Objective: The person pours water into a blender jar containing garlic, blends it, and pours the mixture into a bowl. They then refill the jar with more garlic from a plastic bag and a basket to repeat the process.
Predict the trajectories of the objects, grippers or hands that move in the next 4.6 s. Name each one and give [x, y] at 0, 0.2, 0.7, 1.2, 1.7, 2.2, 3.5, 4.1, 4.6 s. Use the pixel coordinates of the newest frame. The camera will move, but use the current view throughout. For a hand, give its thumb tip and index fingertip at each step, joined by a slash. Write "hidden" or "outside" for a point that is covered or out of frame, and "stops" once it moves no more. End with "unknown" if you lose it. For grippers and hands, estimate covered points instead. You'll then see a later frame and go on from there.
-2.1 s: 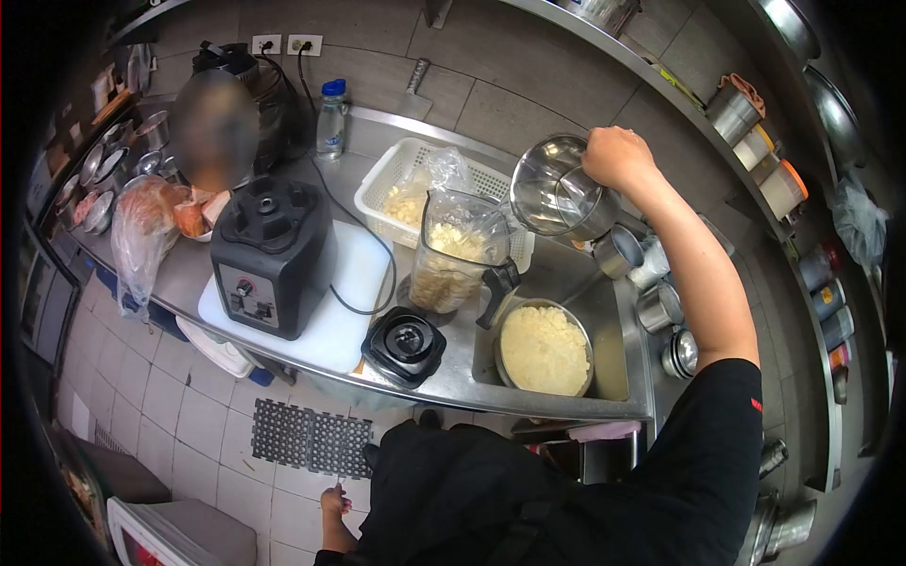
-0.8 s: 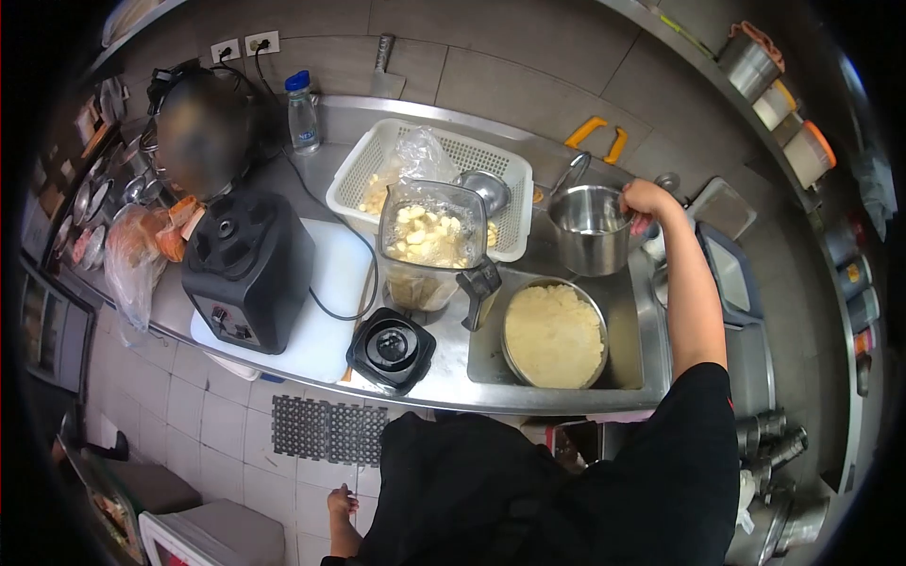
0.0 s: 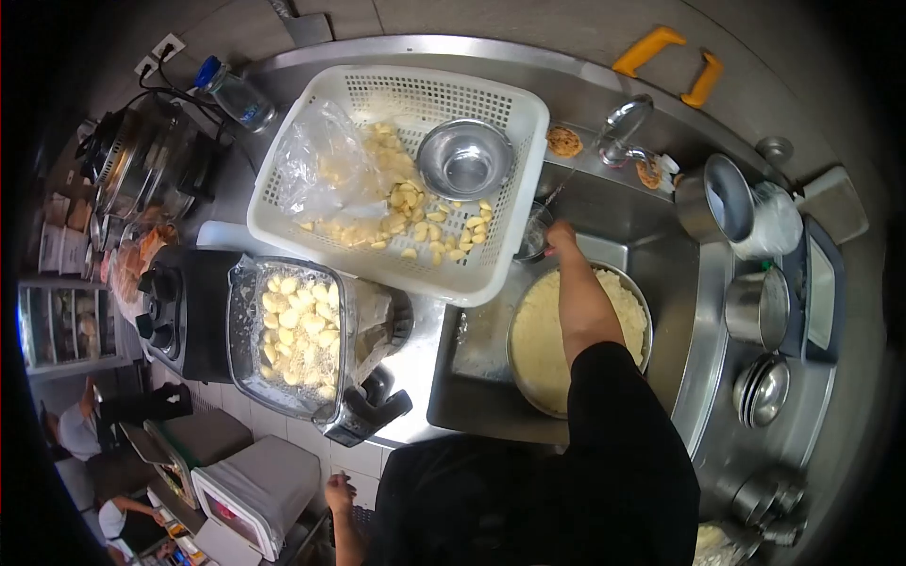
clear blender jar: [311, 344] [311, 344] [311, 344] [309, 339] [325, 362] [70, 419] [71, 326] [85, 312] [98, 319]
left hand: [344, 467]/[352, 476] [300, 461]/[310, 468] [200, 382]/[228, 370] [192, 293]/[247, 265] [188, 288]/[255, 264] unknown
right hand: [550, 229]/[548, 231] [548, 231]/[546, 232] [602, 210]/[602, 206] [329, 418]/[367, 381] [332, 452]/[374, 445] unknown

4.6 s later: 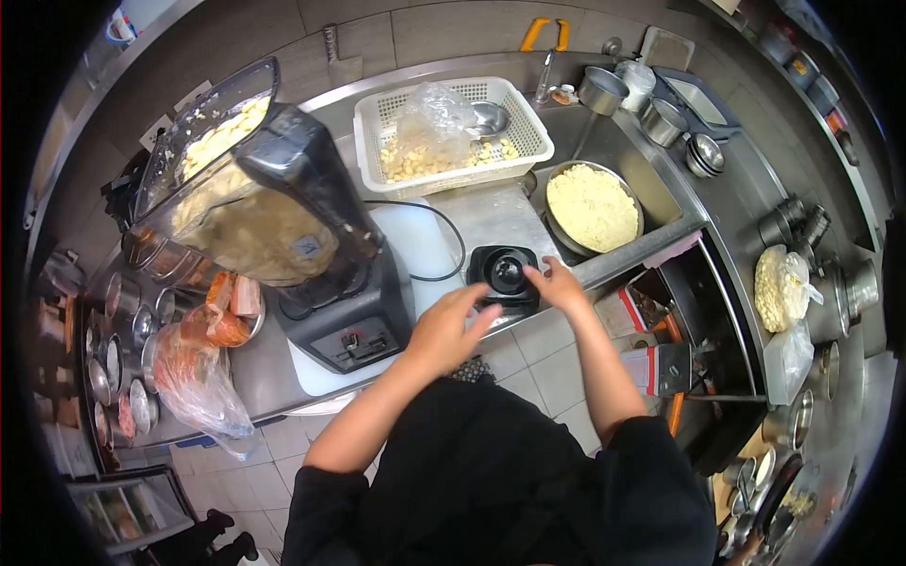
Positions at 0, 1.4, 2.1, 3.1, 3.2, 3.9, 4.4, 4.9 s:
black blender lid: [504, 276] [174, 116] [211, 113] [209, 119] [219, 111] [226, 109] [215, 110] [216, 112]
right hand: [527, 266]/[547, 257] [164, 54]/[223, 66] [194, 43]/[256, 49] [372, 345]/[377, 356] stops

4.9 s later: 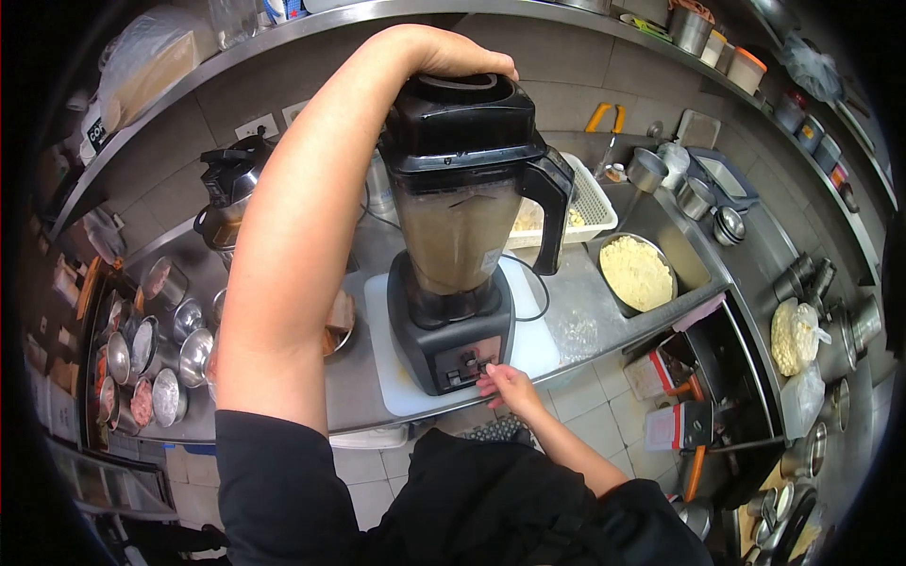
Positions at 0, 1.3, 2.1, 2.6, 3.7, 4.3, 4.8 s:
right hand: [490, 364]/[483, 374] [489, 363]/[483, 375] [488, 365]/[482, 375] [488, 366]/[483, 376] [487, 362]/[482, 375] [487, 367]/[482, 377] [513, 364]/[510, 376]

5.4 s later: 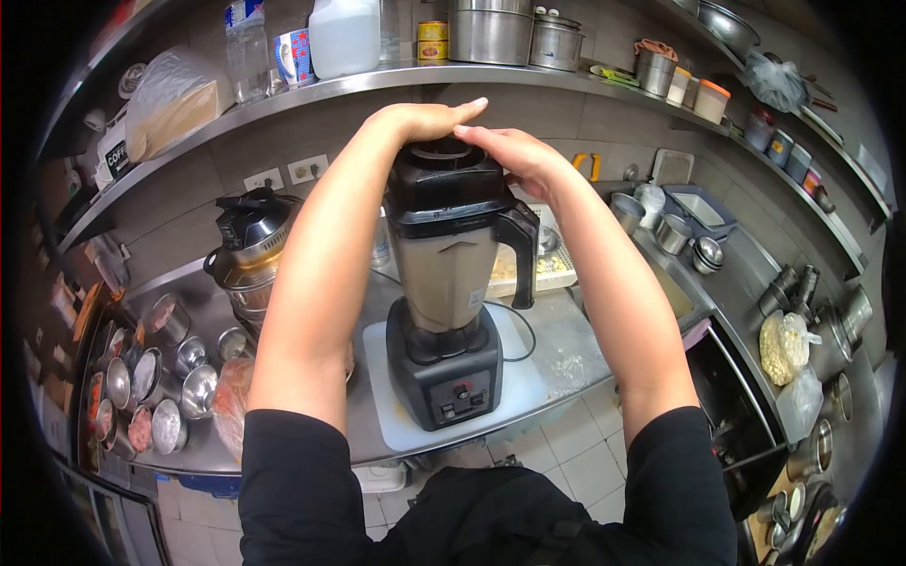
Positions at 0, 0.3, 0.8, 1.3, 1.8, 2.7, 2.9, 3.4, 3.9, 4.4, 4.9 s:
clear blender jar: [446, 277] [446, 277] [446, 277] [446, 277] [446, 277] [446, 277] [446, 277] [446, 277] [446, 277] [501, 237] [486, 230]
black blender lid: [444, 178] [445, 177] [445, 178] [451, 176] [451, 178] [498, 115] [612, 167] [582, 347] [566, 363] [558, 370] [558, 370]
left hand: [488, 102]/[456, 121] [450, 78]/[440, 141] [420, 79]/[417, 120] [373, 163]/[389, 158] [374, 165]/[392, 164] [413, 84]/[427, 99] [600, 130]/[582, 111] [586, 330]/[564, 319] [574, 368]/[561, 357] [440, 503]/[434, 514] [436, 519]/[430, 517]
right hand: [456, 130]/[459, 146] [449, 141]/[453, 150] [441, 151]/[445, 146] [445, 139]/[445, 147] [449, 133]/[442, 133] [504, 53]/[497, 62] [626, 106]/[612, 114] [603, 320]/[594, 315] [578, 326]/[585, 311] [520, 226]/[520, 224] [518, 215]/[528, 219]

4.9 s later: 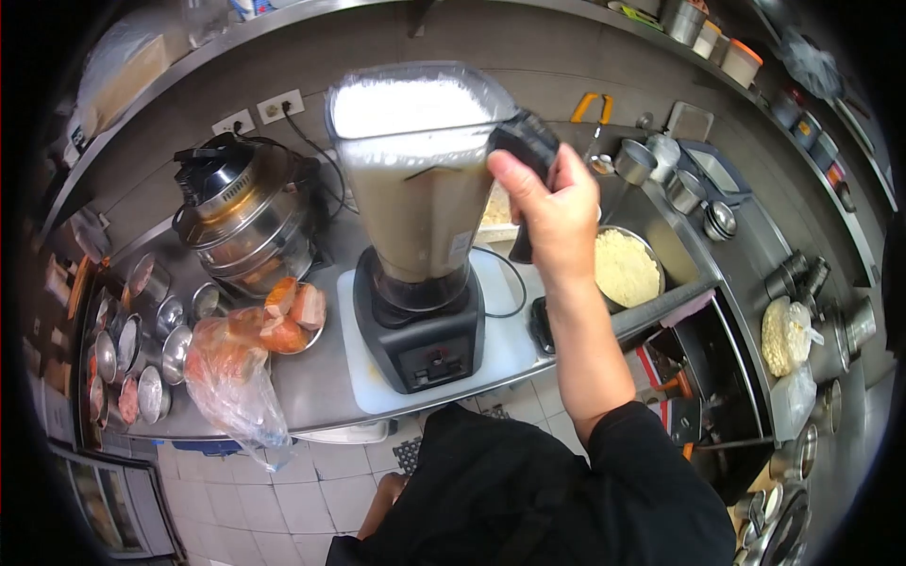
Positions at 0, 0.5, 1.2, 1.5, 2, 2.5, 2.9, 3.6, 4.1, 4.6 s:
clear blender jar: [422, 184] [710, 219] [729, 265] [716, 258] [701, 248] [673, 238] [698, 219] [637, 215] [563, 232] [559, 249]
left hand: [414, 479]/[409, 476] [422, 473]/[419, 470] [522, 436]/[517, 443] [532, 429]/[526, 436] [541, 412]/[538, 422] [556, 417]/[556, 424] [550, 418]/[549, 426] [561, 438]/[559, 447] [547, 441]/[552, 448] [541, 166]/[512, 137]
right hand: [494, 156]/[513, 162] [763, 244]/[761, 235] [739, 263]/[749, 261] [717, 251]/[728, 246] [690, 235]/[695, 227] [653, 225]/[658, 219] [692, 199]/[695, 191] [680, 219]/[679, 205] [618, 236]/[614, 220] [563, 188]/[556, 174]

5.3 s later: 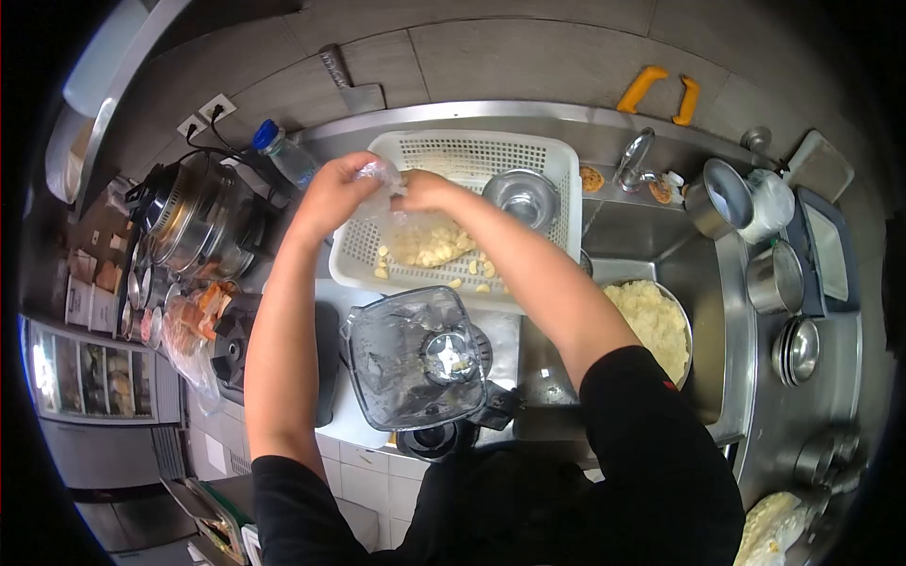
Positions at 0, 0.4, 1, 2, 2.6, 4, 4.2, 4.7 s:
clear plastic bag of garlic: [415, 224] [394, 205] [320, 192] [433, 360] [419, 333] [460, 302] [467, 308] [477, 298]
left hand: [377, 180]/[384, 170] [323, 217]/[321, 207] [310, 230]/[315, 213] [260, 357]/[277, 340] [219, 328]/[261, 324] [388, 374]/[358, 343] [364, 359]/[359, 347] [362, 386]/[345, 369]
right hand: [377, 212]/[389, 178] [368, 198]/[379, 185] [272, 166]/[270, 141] [459, 368]/[465, 321] [469, 359]/[475, 313] [464, 302]/[467, 270] [466, 309]/[469, 279] [446, 323]/[446, 291]

